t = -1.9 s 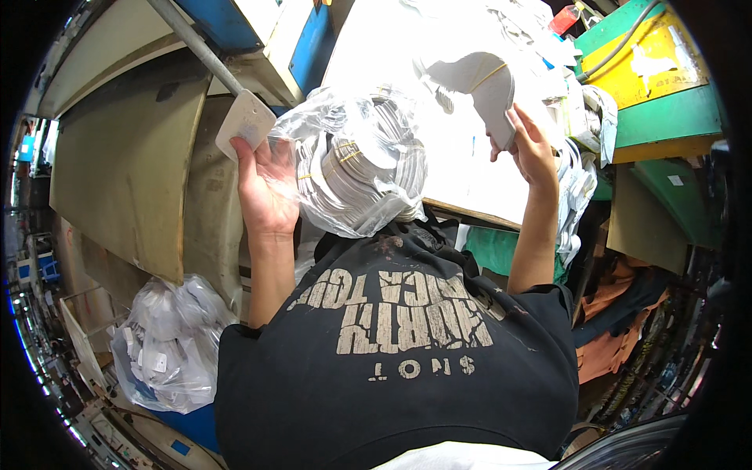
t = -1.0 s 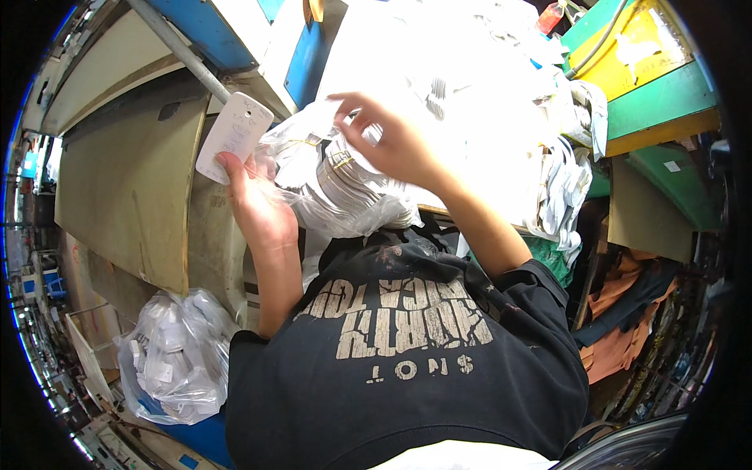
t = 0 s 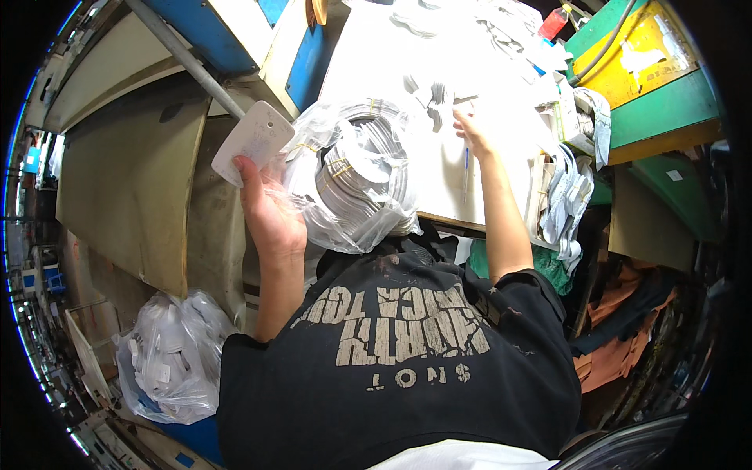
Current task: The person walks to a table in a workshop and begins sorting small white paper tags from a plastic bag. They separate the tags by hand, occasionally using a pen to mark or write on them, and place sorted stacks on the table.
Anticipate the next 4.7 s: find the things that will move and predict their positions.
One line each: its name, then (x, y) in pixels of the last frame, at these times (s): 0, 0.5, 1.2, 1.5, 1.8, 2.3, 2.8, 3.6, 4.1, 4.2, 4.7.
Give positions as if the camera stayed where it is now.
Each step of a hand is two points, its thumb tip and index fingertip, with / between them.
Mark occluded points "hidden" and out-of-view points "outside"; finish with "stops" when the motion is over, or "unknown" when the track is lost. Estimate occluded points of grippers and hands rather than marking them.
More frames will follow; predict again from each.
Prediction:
clear plastic bag of white cut pieces: (353, 176) (355, 175) (344, 178) (342, 173) (349, 177) (356, 170) (346, 176) (343, 178) (342, 176) (346, 175) (421, 146)
white paper tag with handwriting: (253, 143) (255, 149) (244, 149) (215, 165) (225, 165) (244, 159) (243, 154) (242, 148) (216, 146) (220, 140) (292, 46)
banded stack of white curved pieces: (449, 98) (468, 100) (321, 156) (312, 166) (311, 170) (316, 168) (317, 166) (296, 161) (302, 160) (314, 156) (449, 91)
banded stack of white curved pieces: (418, 88) (418, 88) (418, 88) (418, 88) (418, 88) (436, 85) (377, 156) (373, 162) (375, 164) (381, 163) (468, 131)
left hand: (232, 161)/(254, 132) (232, 165)/(254, 136) (226, 165)/(251, 145) (203, 181)/(221, 166) (211, 180)/(228, 163) (228, 173)/(251, 157) (226, 170)/(247, 151) (223, 154)/(248, 149) (203, 157)/(229, 142) (206, 148)/(232, 135) (284, 48)/(309, 42)
right hand: (449, 108)/(459, 106) (455, 101)/(454, 101) (366, 196)/(360, 159) (438, 174)/(431, 180) (436, 101)/(436, 102) (430, 90)/(449, 76) (412, 189)/(399, 142) (390, 112)/(393, 116) (408, 134)/(402, 117) (416, 138)/(411, 121) (508, 75)/(501, 80)

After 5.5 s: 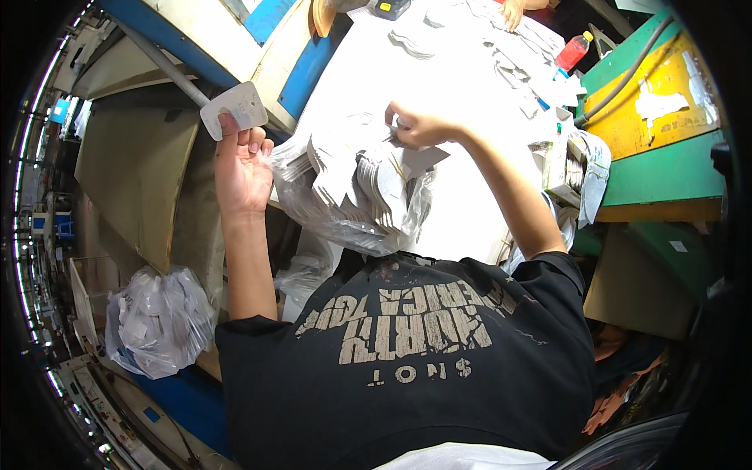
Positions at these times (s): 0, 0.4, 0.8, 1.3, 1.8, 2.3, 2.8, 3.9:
clear plastic bag of white cut pieces: (356, 188) (359, 187) (364, 187) (368, 188) (369, 187) (371, 191) (373, 192) (365, 188)
white paper tag with handwriting: (234, 110) (251, 112) (264, 119) (361, 138) (376, 117) (375, 130) (368, 130) (365, 129)
left hand: (220, 117)/(241, 107) (234, 117)/(258, 108) (241, 124)/(267, 120) (252, 127)/(283, 94) (277, 148)/(278, 112) (328, 165)/(320, 116) (330, 152)/(322, 114) (305, 135)/(301, 101)
right hand: (400, 137)/(390, 124) (367, 109)/(375, 90) (348, 73)/(331, 92) (380, 136)/(373, 124) (398, 112)/(391, 103) (390, 127)/(377, 116) (386, 124)/(370, 116) (376, 121)/(359, 118)

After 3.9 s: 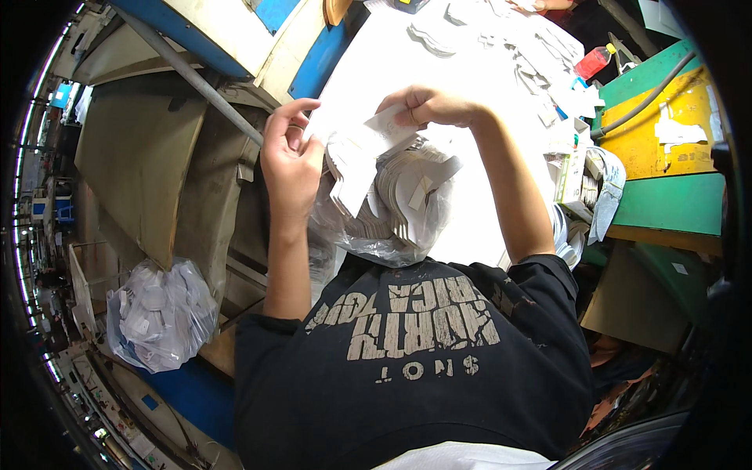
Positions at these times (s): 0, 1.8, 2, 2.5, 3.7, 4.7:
clear plastic bag of white cut pieces: (382, 197) (372, 203) (376, 206) (371, 203) (383, 210) (376, 218)
banded stack of white curved pieces: (351, 168) (341, 177) (345, 181) (330, 180) (351, 199) (357, 195)
left hand: (319, 138)/(316, 102) (332, 114)/(340, 114) (356, 133)/(351, 121) (326, 116)/(320, 128) (319, 140)/(309, 152) (324, 239)/(315, 244)
right hand: (394, 125)/(375, 119) (427, 168)/(445, 121) (434, 211)/(454, 172) (448, 216)/(440, 211) (472, 151)/(448, 135) (393, 171)/(377, 147)

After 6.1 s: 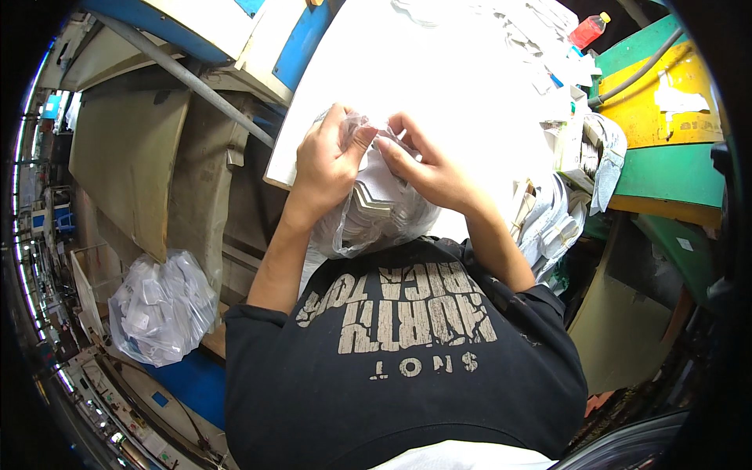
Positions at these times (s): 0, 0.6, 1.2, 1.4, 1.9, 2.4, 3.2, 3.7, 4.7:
left hand: (374, 128)/(362, 120) (377, 139)/(344, 71) (376, 144)/(357, 82) (377, 148)/(358, 89) (367, 144)/(359, 96) (374, 145)/(372, 112) (373, 134)/(368, 123) (377, 135)/(369, 126) (377, 136)/(387, 103)
right hand: (384, 135)/(375, 137) (379, 138)/(379, 136) (377, 114)/(368, 132) (386, 122)/(366, 126) (388, 135)/(374, 138) (387, 143)/(376, 129) (391, 153)/(401, 141) (400, 140)/(403, 128) (387, 126)/(377, 118)

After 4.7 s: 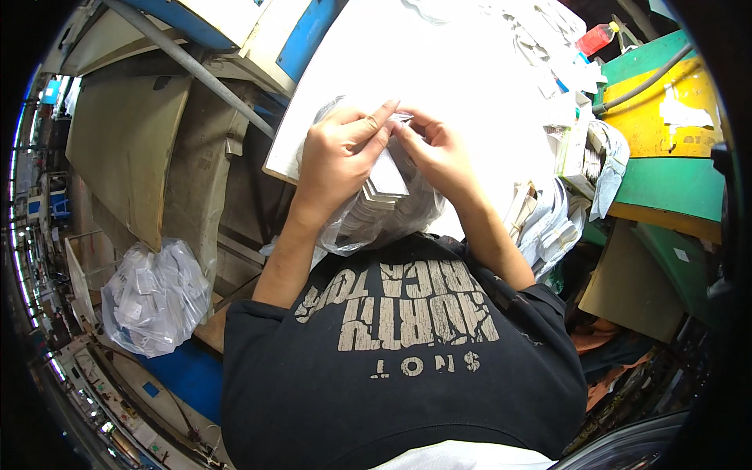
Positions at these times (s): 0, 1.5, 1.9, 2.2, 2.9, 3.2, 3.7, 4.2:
clear plastic bag of white cut pieces: (376, 188) (370, 189) (366, 186) (364, 188) (376, 193) (371, 198) (362, 194) (365, 190)
banded stack of white curved pieces: (383, 175) (372, 177) (365, 176) (359, 179) (385, 178) (378, 181) (369, 183) (375, 182)
left hand: (383, 132)/(395, 99) (369, 138)/(380, 131) (362, 123)/(361, 125) (329, 118)/(323, 120) (329, 101)/(350, 116) (315, 80)/(338, 106) (314, 100)/(325, 130) (339, 131)/(339, 143)
right hand: (393, 122)/(383, 113) (399, 141)/(379, 131) (395, 152)/(382, 142) (398, 174)/(385, 164) (403, 134)/(407, 137) (388, 115)/(388, 118) (408, 140)/(411, 149) (398, 144)/(402, 144)

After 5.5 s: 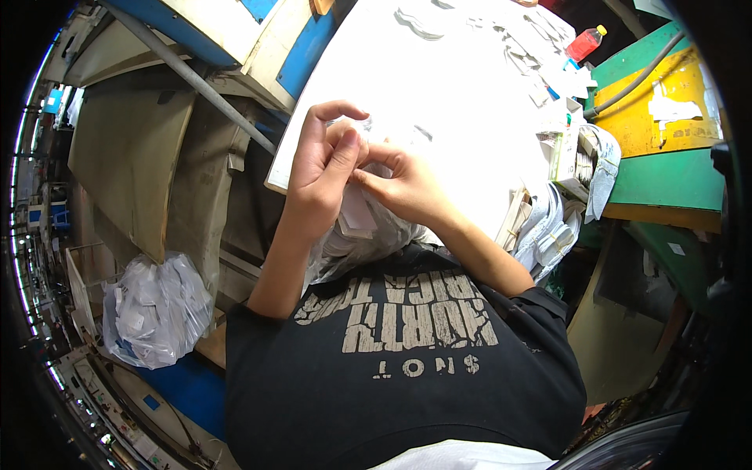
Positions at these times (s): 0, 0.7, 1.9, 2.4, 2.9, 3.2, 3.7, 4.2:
clear plastic bag of white cut pieces: (364, 206) (362, 202) (358, 200) (356, 200) (365, 197) (369, 196) stops
banded stack of white curved pieces: (358, 209) (356, 209) (366, 208) (363, 208) (374, 202) (377, 197) (382, 194) (387, 195)
left hand: (353, 133)/(361, 110) (341, 159)/(329, 117) (360, 172)/(353, 168) (359, 170)/(357, 169) (359, 152)/(352, 156) (360, 153)/(351, 155) (356, 146)/(351, 151) (353, 148)/(356, 155)
right hand: (349, 172)/(345, 168) (353, 176)/(351, 176) (381, 180)/(369, 169) (382, 177)/(367, 167) (386, 186)/(384, 175) (395, 192)/(397, 177) (406, 183)/(397, 164) (417, 170)/(413, 168)

